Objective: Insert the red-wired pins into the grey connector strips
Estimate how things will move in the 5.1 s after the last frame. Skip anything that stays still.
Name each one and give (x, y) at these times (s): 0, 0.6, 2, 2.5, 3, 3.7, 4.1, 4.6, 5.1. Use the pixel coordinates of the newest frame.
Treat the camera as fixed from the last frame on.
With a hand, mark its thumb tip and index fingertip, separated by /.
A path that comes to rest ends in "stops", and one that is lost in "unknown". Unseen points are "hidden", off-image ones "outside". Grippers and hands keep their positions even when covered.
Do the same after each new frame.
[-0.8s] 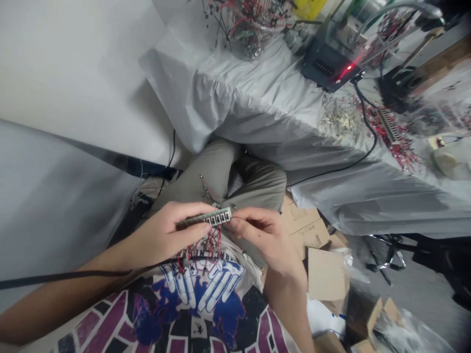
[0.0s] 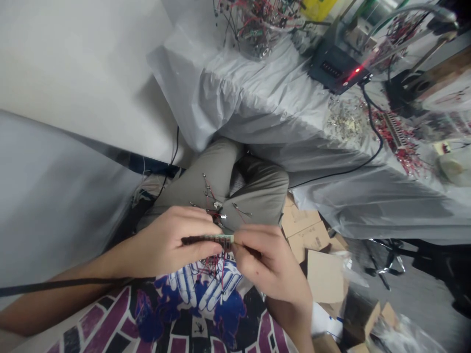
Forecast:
grey connector strip with red wires: (212, 238) (211, 242) (198, 241) (191, 201) (190, 208) (188, 202) (189, 206) (192, 209) (199, 219)
small connector with red and black wires: hidden hidden (217, 241) (250, 215) (246, 226) (268, 234) (267, 233) (255, 228) (243, 232)
left hand: (221, 243)/(220, 253) (220, 250)/(223, 247) (207, 242)/(211, 250) (205, 203)/(212, 208) (204, 210)/(213, 212) (199, 202)/(206, 203) (202, 207)/(207, 207) (207, 211)/(211, 210) (215, 215)/(220, 215)
right hand: (236, 249)/(249, 266) (237, 255)/(251, 269) (218, 246)/(220, 261) (248, 218)/(242, 229) (246, 228)/(240, 243) (264, 235)/(259, 248) (265, 233)/(257, 246) (255, 232)/(246, 247) (256, 235)/(247, 240)

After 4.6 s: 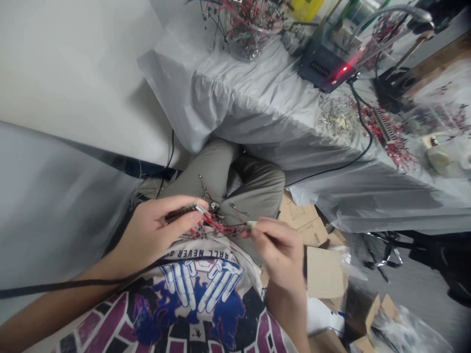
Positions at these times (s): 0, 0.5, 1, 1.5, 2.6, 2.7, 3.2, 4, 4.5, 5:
grey connector strip with red wires: (187, 211) (195, 220) (178, 205) (171, 188) (166, 181) (173, 189) (188, 206) (172, 204) (168, 204) (173, 207)
small connector with red and black wires: (250, 227) (238, 231) (275, 218) (279, 214) (209, 209) hidden hidden hidden hidden hidden
small connector with red and black wires: hidden hidden hidden hidden hidden hidden hidden (209, 205) (219, 200) (221, 225)
left hand: (202, 213)/(206, 211) (210, 216)/(215, 216) (194, 203)/(197, 200) (183, 187)/(186, 185) (178, 183)/(179, 179) (184, 189)/(182, 181) (200, 208)/(202, 190) (185, 206)/(189, 184) (182, 205)/(188, 194) (182, 210)/(191, 201)
right hand: (250, 231)/(242, 246) (252, 234)/(243, 239) (273, 216)/(264, 222) (273, 218)/(267, 228) (211, 208)/(208, 213) (217, 203)/(212, 207) (204, 211)/(201, 220) (212, 209)/(211, 220) (215, 205)/(214, 206) (219, 230)/(214, 226)

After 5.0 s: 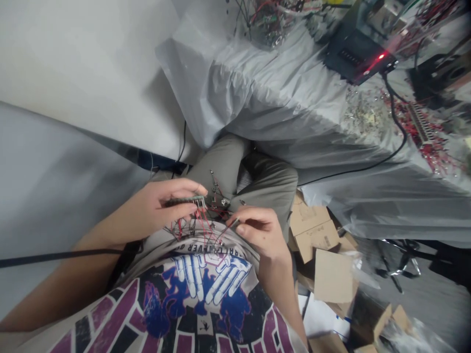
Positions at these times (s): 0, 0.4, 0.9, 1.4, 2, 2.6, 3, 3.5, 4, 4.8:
grey connector strip with red wires: (188, 202) (172, 190) (166, 182) (177, 193) (195, 212) (198, 214) (186, 213) (172, 196) (172, 195) (194, 210)
small connector with red and black wires: (235, 223) (255, 194) (218, 196) hidden hidden hidden hidden hidden hidden hidden
small connector with red and black wires: hidden hidden hidden hidden hidden (213, 212) (221, 206) (238, 206) (218, 198) hidden
left hand: (197, 205)/(205, 196) (183, 192)/(188, 183) (177, 184)/(180, 174) (190, 194)/(193, 181) (208, 214)/(216, 195) (204, 215)/(217, 196) (202, 211)/(207, 193) (187, 194)/(186, 177) (187, 193)/(190, 177) (203, 209)/(213, 191)
right hand: (233, 228)/(228, 223) (256, 198)/(253, 204) (218, 197)/(217, 206) (231, 196)/(226, 195) (211, 221)/(203, 219) (217, 216)/(213, 234) (224, 209)/(220, 224) (240, 204)/(232, 210) (218, 202)/(213, 204) (211, 215)/(205, 220)

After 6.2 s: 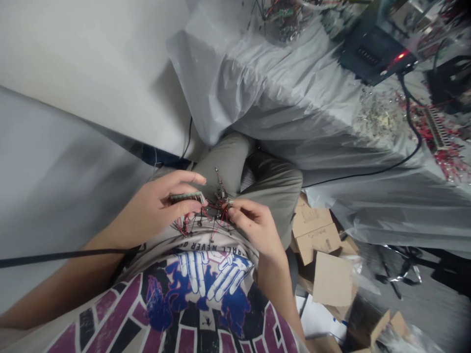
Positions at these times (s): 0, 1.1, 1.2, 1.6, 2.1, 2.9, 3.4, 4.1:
grey connector strip with red wires: (187, 197) (181, 199) (178, 196) (178, 191) (178, 193) (180, 185) (188, 198) (187, 184)
small connector with red and black wires: (230, 203) (245, 203) (252, 197) (262, 203) (275, 203) (253, 214) (233, 208) (237, 218)
left hand: (201, 198)/(202, 183) (194, 200)/(196, 193) (192, 199)/(195, 191) (192, 193)/(193, 185) (191, 196)/(195, 189) (193, 189)/(196, 181) (203, 201)/(205, 196) (201, 187)/(201, 181)
right hand: (230, 209)/(225, 210) (245, 205)/(240, 201) (250, 201)/(242, 200) (260, 206)/(249, 201) (272, 208)/(264, 202) (252, 215)/(242, 213) (238, 213)/(231, 216) (238, 222)/(229, 226)

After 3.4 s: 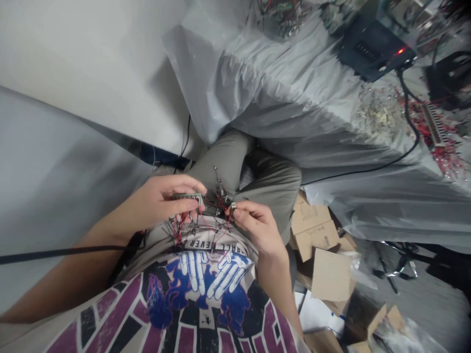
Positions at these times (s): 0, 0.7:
grey connector strip with red wires: (187, 197) (186, 182)
small connector with red and black wires: (233, 206) (236, 216)
left hand: (202, 200)/(204, 195) (200, 186)/(200, 180)
right hand: (237, 211)/(230, 214) (237, 220)/(228, 224)

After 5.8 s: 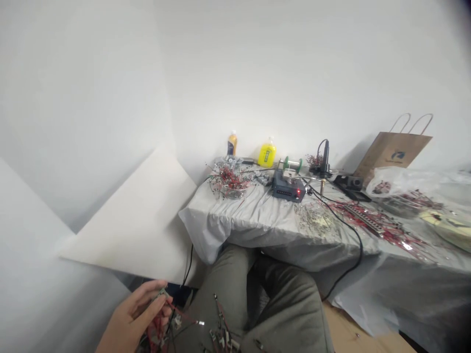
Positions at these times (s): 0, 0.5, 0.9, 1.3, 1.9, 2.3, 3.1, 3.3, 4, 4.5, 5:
grey connector strip with red wires: (158, 296) (159, 300) (159, 302) (171, 308) (195, 333) (203, 338) (202, 343) (200, 346) (197, 341) (197, 343) (201, 336)

